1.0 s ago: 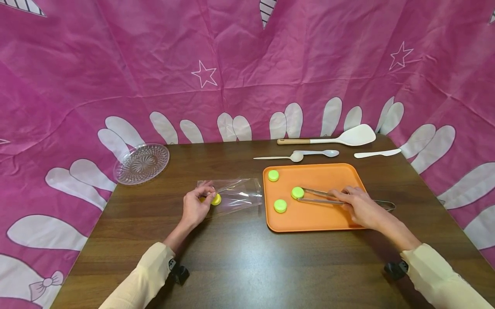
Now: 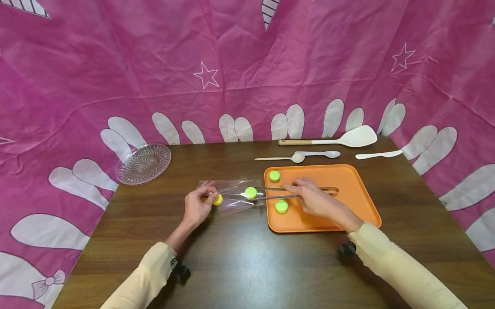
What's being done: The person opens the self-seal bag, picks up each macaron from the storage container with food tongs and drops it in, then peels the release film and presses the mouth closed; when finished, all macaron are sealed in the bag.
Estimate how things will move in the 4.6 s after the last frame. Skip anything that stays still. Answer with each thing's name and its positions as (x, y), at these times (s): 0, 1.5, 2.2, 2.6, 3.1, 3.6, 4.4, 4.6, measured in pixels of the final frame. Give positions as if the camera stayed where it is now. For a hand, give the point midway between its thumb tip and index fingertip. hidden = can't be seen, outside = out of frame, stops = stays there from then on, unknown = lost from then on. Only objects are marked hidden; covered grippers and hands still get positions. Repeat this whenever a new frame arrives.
metal food tongs: (292, 192) (253, 199) (255, 201) (256, 201) (286, 192) (319, 182) (316, 182) (315, 182)
green macaron: (251, 192) (214, 212) stops
right hand: (287, 193) (249, 200) (250, 203) (250, 204) (281, 193) (312, 183) stops

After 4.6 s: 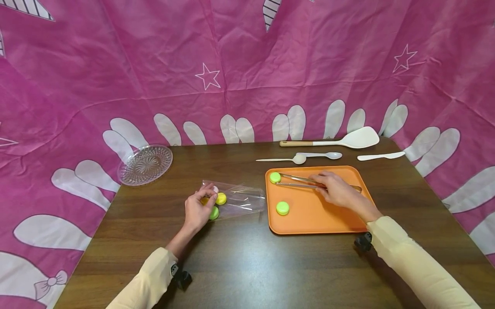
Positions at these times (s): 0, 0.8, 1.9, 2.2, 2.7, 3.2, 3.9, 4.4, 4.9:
metal food tongs: (316, 184) (320, 187) (302, 201) (288, 201) (272, 200) (266, 201) (265, 201) (285, 199) (314, 201)
green macaron: (275, 177) (277, 180) (255, 200) (244, 202) (229, 205) (224, 208) stops
right hand: (310, 183) (313, 187) (295, 202) (283, 202) (268, 201) (262, 202) (261, 203) (279, 199) (306, 200)

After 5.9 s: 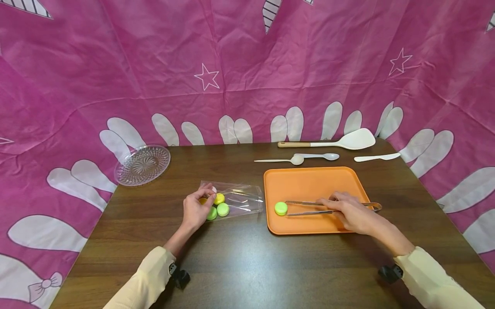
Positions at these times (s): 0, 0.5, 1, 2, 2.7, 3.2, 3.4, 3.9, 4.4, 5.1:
metal food tongs: (331, 208) (328, 208) (327, 209) (296, 199) (273, 198) (270, 196) (269, 197) (267, 197) (268, 197) (303, 201)
green macaron: (281, 208) (280, 208) (281, 208) (251, 199) (231, 198) (229, 193) stops
right hand: (322, 208) (320, 209) (321, 209) (289, 199) (267, 198) (263, 197) (262, 197) (260, 198) (261, 199) (293, 200)

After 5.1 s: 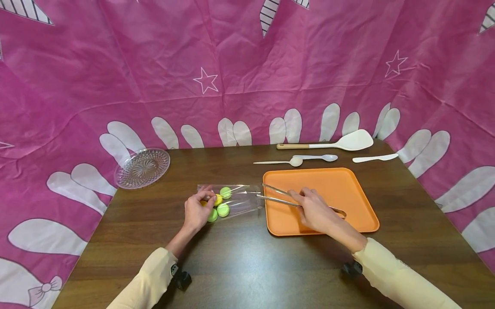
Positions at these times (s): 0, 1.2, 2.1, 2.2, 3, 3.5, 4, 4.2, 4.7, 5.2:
metal food tongs: (302, 203) (386, 211) (404, 220) (404, 220) stops
left hand: (213, 197) (212, 197) (212, 197) (212, 197) (213, 198) (213, 198) (213, 198) (213, 198) (212, 193) (233, 175)
right hand: (292, 201) (381, 206) (400, 214) (400, 215) (288, 227) (244, 220) (240, 209) stops

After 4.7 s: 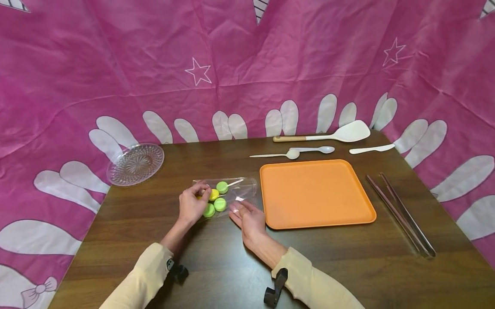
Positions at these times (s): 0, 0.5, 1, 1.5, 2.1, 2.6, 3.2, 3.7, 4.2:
clear self-seal bag: (225, 197) (226, 197) (227, 197) (228, 197) (225, 195) (225, 195) (229, 196) (239, 198) (246, 206)
green macaron: (209, 209) (208, 210) (209, 210) (209, 209) (210, 212) (223, 217) (246, 209) (259, 207) (270, 223)
green macaron: (220, 204) (219, 203) (220, 203) (219, 204) (220, 204) (228, 204) (238, 201) (250, 203) (260, 218)
green macaron: (222, 187) (222, 187) (223, 187) (223, 188) (222, 188) (219, 187) (214, 205) (224, 210) (232, 225)
yellow macaron: (213, 195) (213, 195) (213, 194) (213, 195) (214, 196) (219, 200) (227, 204) (237, 206) (245, 221)
yellow macaron: (200, 200) (199, 202) (200, 201) (201, 200) (202, 204) (212, 212) (234, 215) (247, 214) (256, 231)
pale pink macaron: hidden (205, 190) (205, 189) (206, 190) (207, 191) (210, 198) (221, 213) (233, 217) (241, 233)
left hand: (208, 189) (229, 170) (240, 181) (240, 182) (235, 173) (221, 166) (204, 178) (209, 186) (218, 198)
right hand: (236, 204) (237, 204) (236, 204) (236, 206) (235, 210) (244, 202) (253, 185) (259, 179) (273, 191)

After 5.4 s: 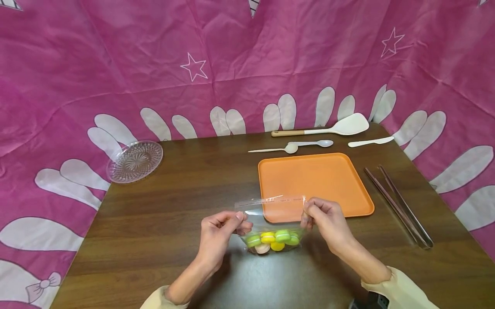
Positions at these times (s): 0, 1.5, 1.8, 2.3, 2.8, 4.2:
clear self-seal bag: (271, 224) (273, 227) (272, 226) (272, 227) (273, 227) (265, 238)
left hand: (242, 218) (246, 221) (245, 222) (243, 221) (242, 221) (257, 222)
right hand: (303, 213) (306, 215) (307, 215) (306, 215) (309, 210) (253, 218)

